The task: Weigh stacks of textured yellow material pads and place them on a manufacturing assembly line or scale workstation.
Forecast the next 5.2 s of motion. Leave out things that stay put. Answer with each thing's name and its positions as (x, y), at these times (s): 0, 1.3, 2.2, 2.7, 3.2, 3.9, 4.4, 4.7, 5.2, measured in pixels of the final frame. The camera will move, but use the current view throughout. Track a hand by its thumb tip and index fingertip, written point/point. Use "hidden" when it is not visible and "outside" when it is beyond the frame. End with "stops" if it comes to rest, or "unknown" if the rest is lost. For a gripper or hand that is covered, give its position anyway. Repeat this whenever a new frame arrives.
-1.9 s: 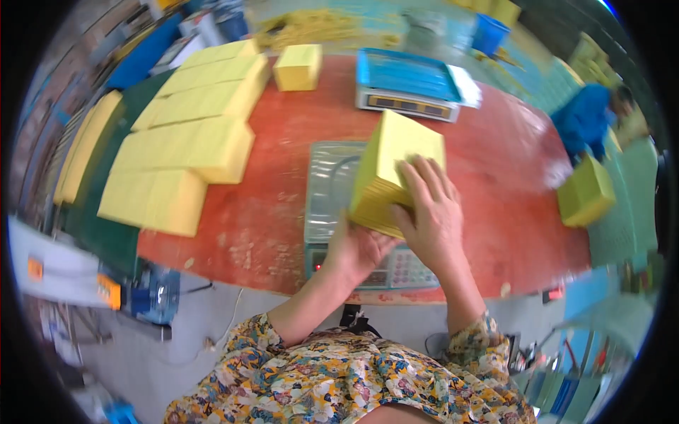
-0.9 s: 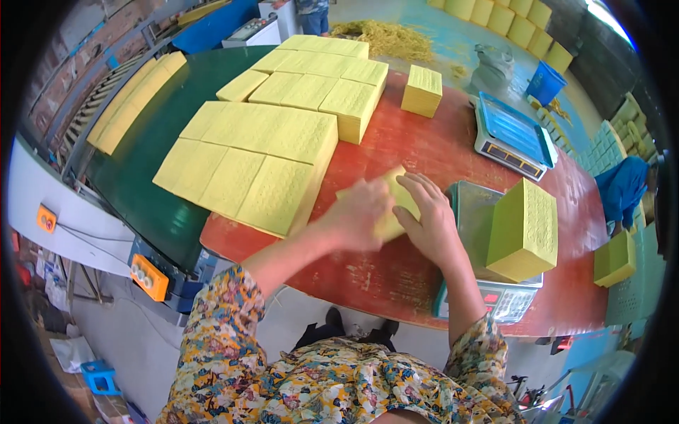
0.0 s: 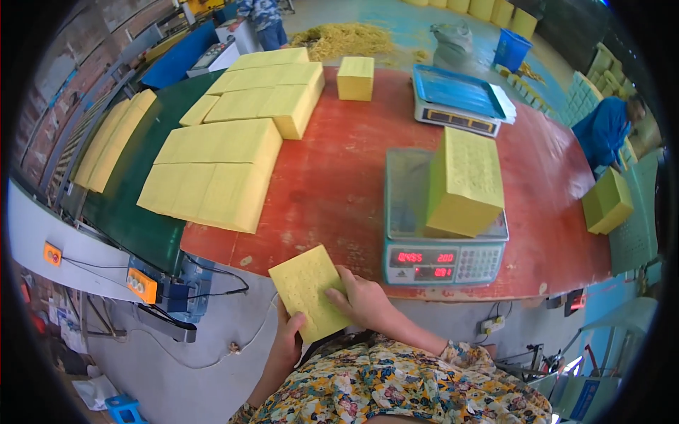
stack of yellow pads: (465, 182) (465, 182) (454, 211) stops
stack of yellow pads: (311, 291) (480, 137) (478, 139) (480, 152) (486, 148) stops
left hand: (300, 314)/(293, 290) (470, 107)/(461, 123) (441, 131)/(457, 135) (432, 164)/(440, 158) (320, 246)/(342, 224) (345, 206)/(366, 198) (364, 172)/(371, 172) (351, 114)/(355, 117) (357, 82)/(355, 76)
right hand: (331, 290)/(343, 265) (504, 140)/(491, 146) (506, 152)/(479, 150) (514, 212)/(494, 190) (518, 286)/(501, 267) (506, 293)/(487, 277) (502, 269)/(476, 262) (427, 243)/(394, 249) (384, 208)/(368, 213)

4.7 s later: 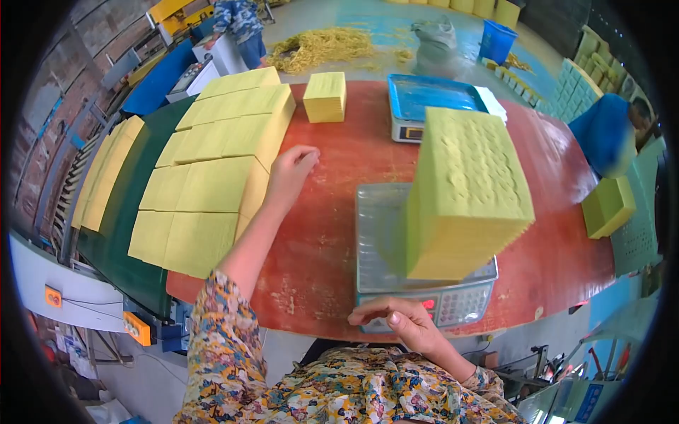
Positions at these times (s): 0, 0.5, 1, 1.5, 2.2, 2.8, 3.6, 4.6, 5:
thin embossed yellow pad: (326, 85) (326, 86) (324, 84) (328, 218) (357, 348) (466, 132) (474, 154) hidden hidden
left hand: (311, 153)/(317, 155) (325, 103)/(323, 96) (324, 97)/(321, 98) (291, 226)/(297, 219) (308, 352)/(315, 344) (417, 115)/(415, 128) (431, 132)/(419, 151) (330, 293)/(344, 296) (353, 262)/(364, 263)
right hand: (392, 317)/(361, 314) (347, 273)/(335, 271) (330, 267)/(322, 270) (344, 256)/(317, 250) (386, 364)/(375, 349) (498, 140)/(501, 114) (505, 163)/(507, 145) (518, 270)/(512, 264) (523, 262)/(516, 258)

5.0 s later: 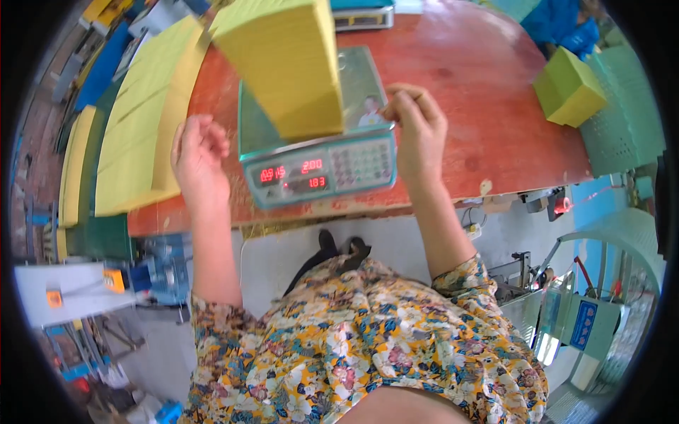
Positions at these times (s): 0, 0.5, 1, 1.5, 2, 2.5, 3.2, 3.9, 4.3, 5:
stack of yellow pads: (306, 114) (306, 114) (306, 114) (306, 114) (306, 114) (306, 114) (306, 114) (335, 165) (328, 150) (519, 131)
stack of yellow pads: (278, 45) (278, 45) (278, 45) (278, 45) (278, 45) (278, 45) (291, 44) (304, 79) (273, 68) (520, 87)
thin embossed yellow pad: hidden (274, 2) outside (365, 14) (438, 147) (435, 157) stops
left hand: (190, 123)/(205, 123) (237, 48)/(243, 16) (237, 19)/(244, 20) (366, 110)/(370, 86) (441, 188)/(437, 172) (440, 184)/(437, 172) outside/(278, 6) (275, 49)/(297, 68) (230, 59)/(256, 71) (491, 69)/(488, 77)
right hand: (397, 96)/(387, 94) (376, 100)/(367, 96) (376, 87)/(368, 84) (454, 64)/(412, 54) (448, 160)/(443, 144) (456, 144)/(458, 122) (332, 30)/(319, 36) (404, 147)/(392, 143) (362, 147)/(340, 148) (526, 131)/(509, 127)

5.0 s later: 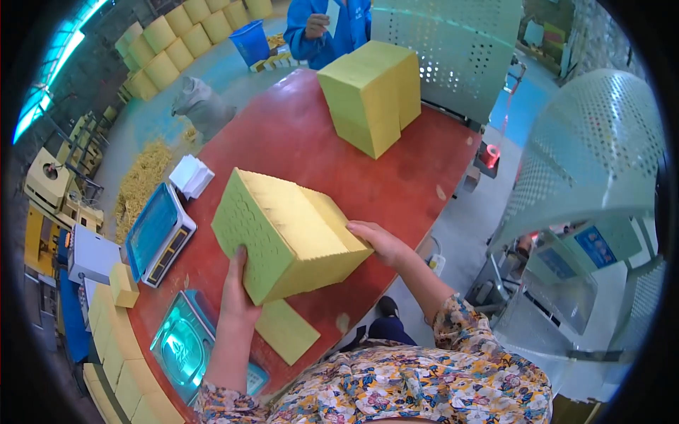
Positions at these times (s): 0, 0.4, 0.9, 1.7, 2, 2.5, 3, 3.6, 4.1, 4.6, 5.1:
stack of yellow pads: (337, 238) (347, 182) (359, 152) (332, 170) stops
stack of yellow pads: (274, 235) (299, 149) (334, 110) (346, 113) stops
stack of yellow pads: hidden hidden hidden (152, 419) (163, 413) outside outside (161, 360) stops
stack of yellow pads: (136, 382) (136, 382) (136, 382) (136, 382) (136, 382) (136, 382) (136, 382) (136, 382) (135, 380) (169, 401) outside
left hand: (239, 249)/(257, 239) (283, 142)/(296, 148) (313, 113)/(329, 118) outside/(153, 421) (165, 409)/(152, 407) outside outside (179, 378)/(180, 363) (140, 376)/(125, 378) (183, 417)/(165, 398) outside
right hand: (349, 225)/(336, 229) (356, 158)/(351, 165) (372, 198)/(366, 189) outside/(156, 419) (157, 405)/(151, 403) outside/(219, 422) outside (171, 372)/(149, 363) (147, 412)/(133, 402) (153, 391)/(148, 380) outside/(193, 414)

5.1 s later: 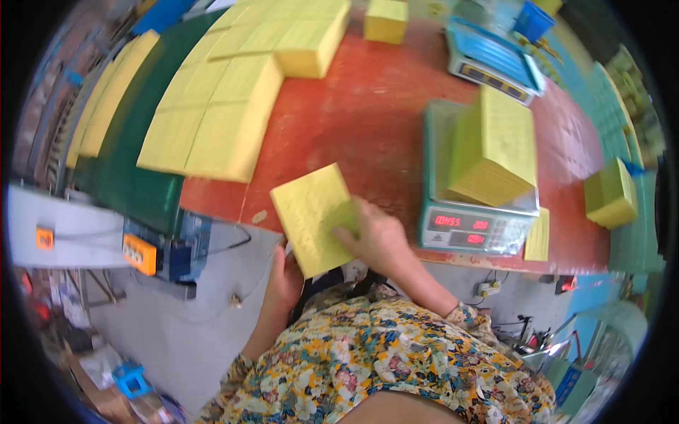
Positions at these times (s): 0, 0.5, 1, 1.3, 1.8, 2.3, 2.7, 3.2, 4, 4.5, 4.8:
stack of yellow pads: (492, 146) (492, 146) (492, 146) (492, 146) (492, 146) (481, 159) (481, 145) (486, 145) stops
stack of yellow pads: (316, 218) (349, 255) (522, 96) (517, 98) (522, 108) (513, 96) (513, 91) (525, 107) stops
left hand: (274, 247)/(300, 236) (314, 288)/(309, 257) (520, 69)/(498, 70) (519, 77)/(493, 76) (521, 82)/(492, 88) (467, 85)/(476, 89) (480, 80)/(484, 80) (406, 238)/(398, 213) (452, 214)/(452, 196) (488, 173)/(493, 166) (533, 252)/(538, 249)
right hand: (338, 231)/(355, 203) (390, 273)/(397, 231) (546, 106)/(524, 103) (537, 109)/(519, 107) (537, 121)/(519, 116) (541, 123)/(512, 108) (532, 107)/(503, 99) (536, 226)/(531, 209) (536, 226)/(533, 208) (532, 220)/(530, 204) (549, 258)/(549, 249)

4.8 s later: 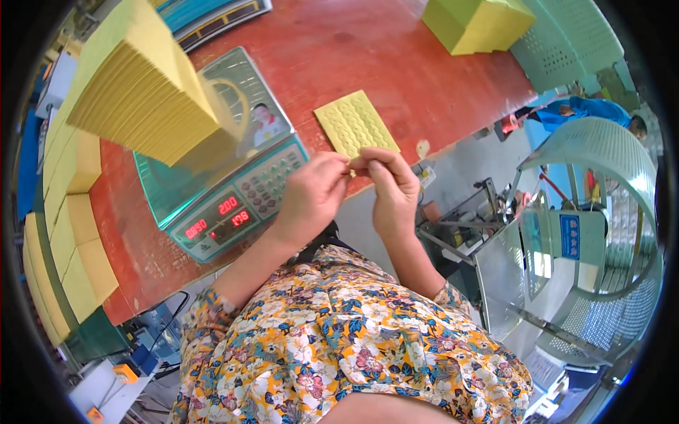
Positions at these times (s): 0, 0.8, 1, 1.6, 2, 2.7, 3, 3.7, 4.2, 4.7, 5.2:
thin embossed yellow pad: (355, 127) (367, 172) (366, 176) (99, 10) (121, 30) (124, 35) (123, 34) hidden hidden (138, 36) (183, 68)
stack of yellow pads: (191, 125) (191, 125) (191, 125) (191, 125) (191, 125) (191, 125) (191, 125) (191, 125) (191, 125) (191, 125) (235, 175)
stack of yellow pads: (127, 79) (127, 79) (127, 79) (127, 79) (127, 79) (127, 79) (127, 79) (127, 79) (127, 79) (127, 79) (173, 101)
left hand: (340, 175)/(344, 167) (364, 213)/(367, 203) (344, 219)/(333, 198) unknown
right hand: (373, 165)/(363, 155) (401, 190)/(392, 188) (396, 196)/(390, 192) outside (144, 10)/outside (152, 16)/outside (153, 10)/outside (258, 141)/(237, 139) (273, 147)/(253, 147) (213, 45)/(207, 46) (258, 94)/(248, 79)

